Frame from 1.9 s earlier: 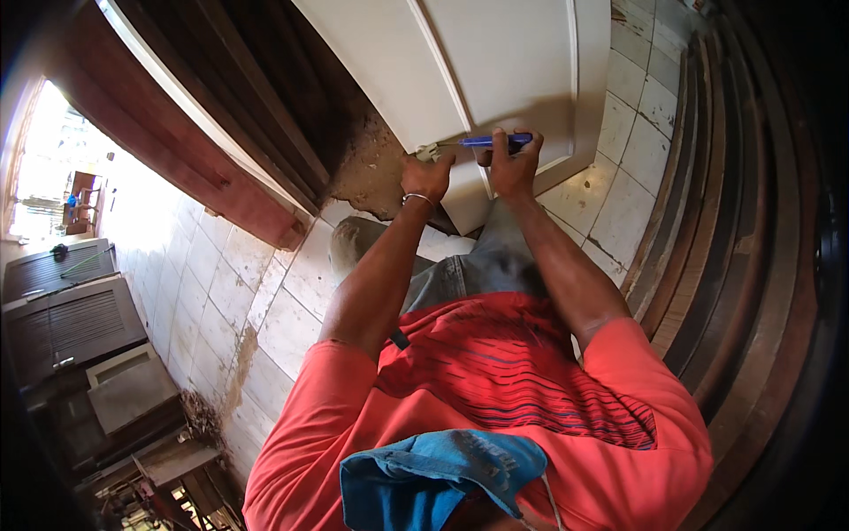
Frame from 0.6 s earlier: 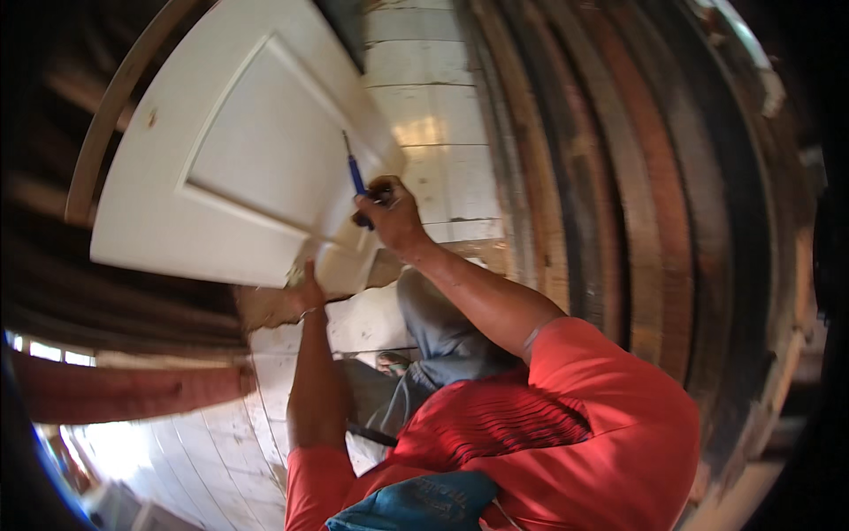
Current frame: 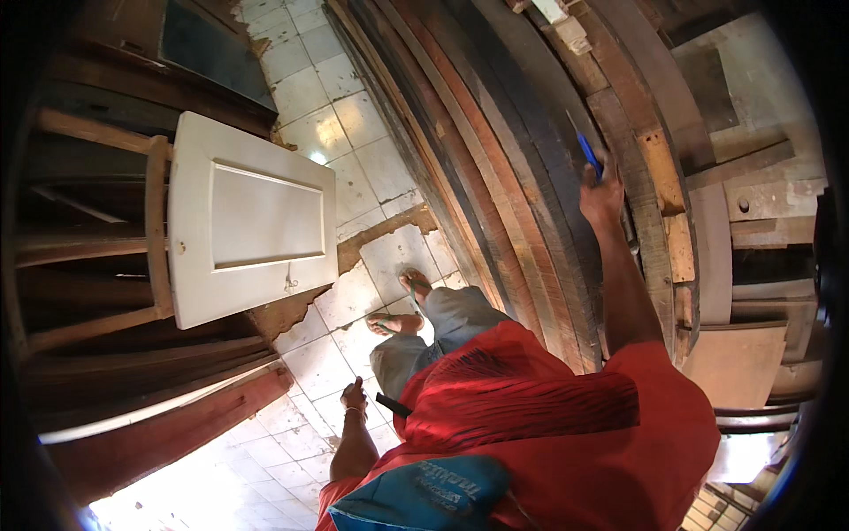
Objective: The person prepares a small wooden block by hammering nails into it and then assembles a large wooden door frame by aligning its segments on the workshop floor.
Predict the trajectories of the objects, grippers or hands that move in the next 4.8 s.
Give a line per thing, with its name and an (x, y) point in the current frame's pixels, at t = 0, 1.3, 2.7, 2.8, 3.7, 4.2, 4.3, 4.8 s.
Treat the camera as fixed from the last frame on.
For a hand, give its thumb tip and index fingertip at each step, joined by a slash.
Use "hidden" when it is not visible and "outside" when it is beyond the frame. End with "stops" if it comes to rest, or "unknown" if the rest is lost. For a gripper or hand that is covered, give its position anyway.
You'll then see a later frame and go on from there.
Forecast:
left hand: (359, 377)/(361, 383) (373, 511)/(381, 507) outside outside outside outside outside (154, 516)/(159, 516)
right hand: (591, 164)/(599, 150) (284, 395)/(284, 382) unknown

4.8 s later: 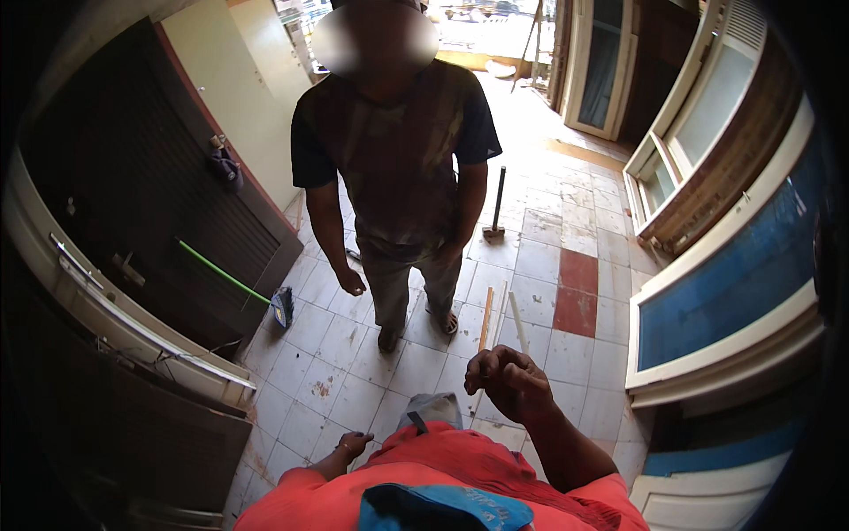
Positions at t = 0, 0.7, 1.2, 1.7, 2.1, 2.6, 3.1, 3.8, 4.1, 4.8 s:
left hand: (374, 437)/(366, 436) (493, 275)/(480, 277) (496, 322)/(485, 337) (476, 299)/(465, 312) (432, 273)/(420, 282) (450, 284)/(440, 294) (441, 273)/(432, 282) (449, 248)/(438, 259) (464, 239)/(454, 253) (441, 227)/(433, 243)
right hand: (512, 369)/(494, 374) (594, 361)/(597, 364) (627, 232)/(628, 238) (569, 252)/(571, 257) (552, 263)/(553, 267) (554, 272)/(557, 273) (557, 257)/(561, 260) (571, 236)/(577, 237) (523, 187)/(529, 184) (500, 204)/(500, 205)

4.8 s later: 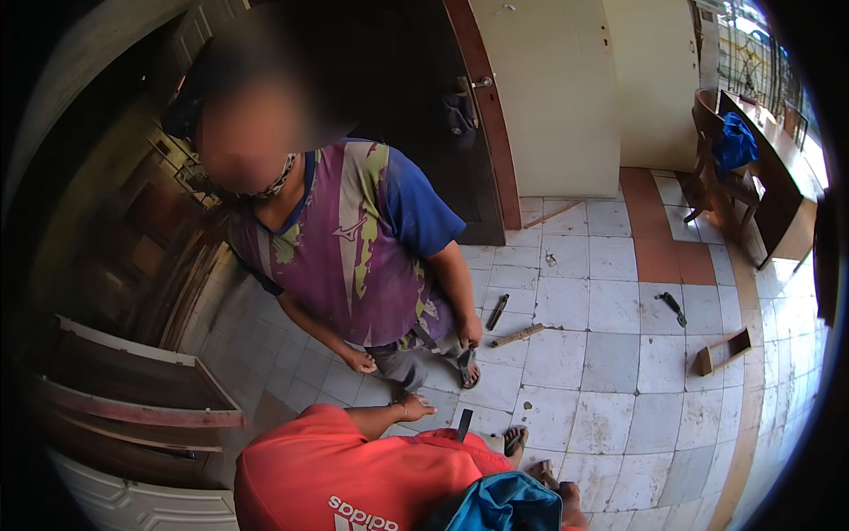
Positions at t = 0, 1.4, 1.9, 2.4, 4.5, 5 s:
long-handled sledgehammer: (552, 481) (665, 319) (685, 298) hidden hidden hidden
left hand: (436, 411)/(428, 403) (554, 508)/(543, 505) (588, 530)/outside outside outside unknown
right hand: (555, 487)/(560, 487) (673, 312)/(672, 315) (598, 368)/(593, 361) (607, 455)/(596, 456) (577, 495)/(572, 496) outside

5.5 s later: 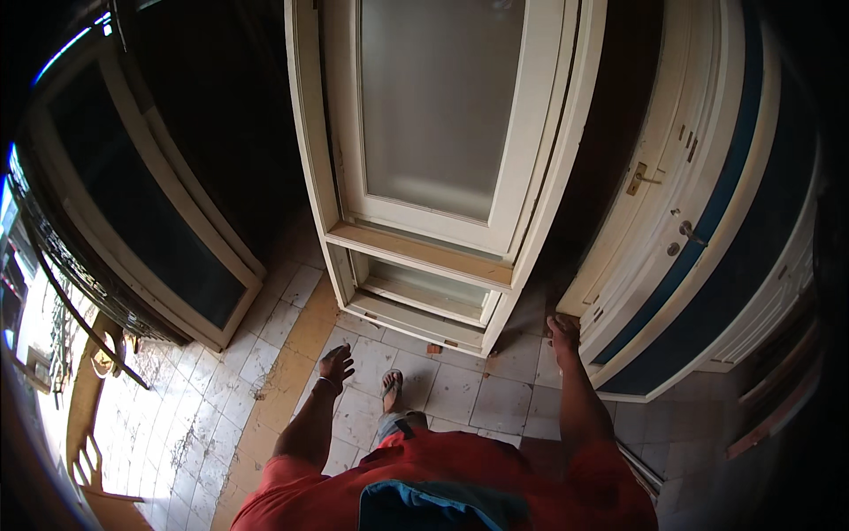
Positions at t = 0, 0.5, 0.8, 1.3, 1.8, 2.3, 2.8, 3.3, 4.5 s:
large white wooden door frame with crossbar: (418, 255) (407, 256) (409, 252) (404, 259) (474, 276) (401, 263) (388, 270) (349, 269) (245, 368)
left hand: (342, 348)/(339, 349) (304, 141)/(277, 141) (304, 120)/(294, 120) (299, 131)/(286, 132) (271, 141)/(265, 145) (227, 142)/(224, 144) (191, 159)/(195, 174) (162, 197)/(175, 188) (62, 385)/(67, 366)
right hand: (545, 320)/(549, 318) (547, 157)/(585, 168) (563, 157)/(586, 164) (562, 166)/(580, 172) (560, 188)/(590, 201) (584, 204)/(594, 210) (615, 282)/(621, 263) (561, 388)/(582, 371) (481, 517)/(497, 472)

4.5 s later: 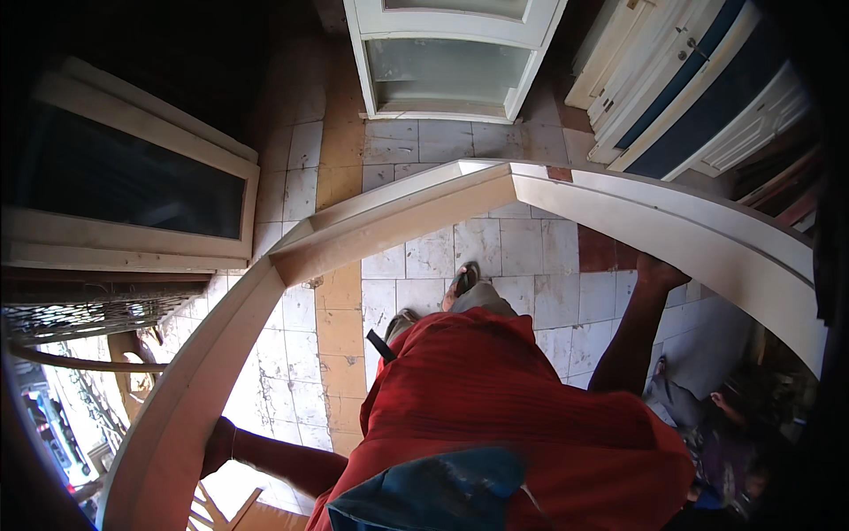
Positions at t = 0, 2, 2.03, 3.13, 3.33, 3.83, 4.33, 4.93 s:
large white wooden door frame with crossbar: (395, 222) (495, 436) (496, 431) (658, 395) (649, 380) (564, 326) (575, 329) (592, 344)
left hand: (176, 468)/(156, 436) outside outside (596, 460)/(584, 465) (601, 444)/(592, 449) unknown
right hand: (706, 252)/(695, 221) (625, 125)/(605, 103) (611, 137)/(590, 116) (681, 208)/(672, 198) (678, 222)/(669, 213) (664, 241)/(656, 234) (635, 234)/(627, 231) (615, 242)/(606, 248)

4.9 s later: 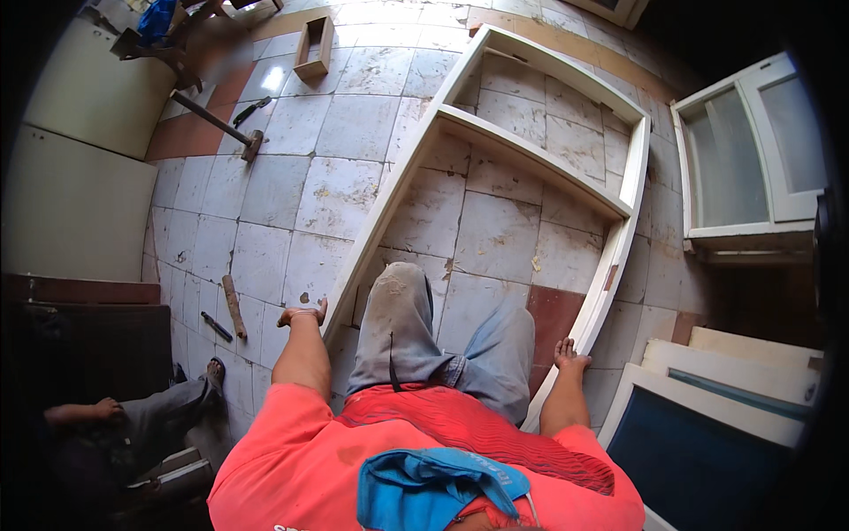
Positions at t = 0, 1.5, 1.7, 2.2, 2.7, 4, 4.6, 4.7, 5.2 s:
large white wooden door frame with crossbar: (533, 159) (529, 183) stops
left hand: (283, 321)/(300, 314) (360, 472)/(387, 465) (293, 423)/(312, 422) (387, 165)/(389, 184) (428, 112)/(426, 133) (566, 33)/(569, 47) (635, 32)/(633, 43) (640, 25)/(637, 38) (689, 60)/(684, 57)
right hand: (587, 356)/(573, 345) (347, 237)/(361, 233) (442, 143)/(451, 151) (661, 151)/(660, 165) (632, 78)/(633, 93) outside unknown

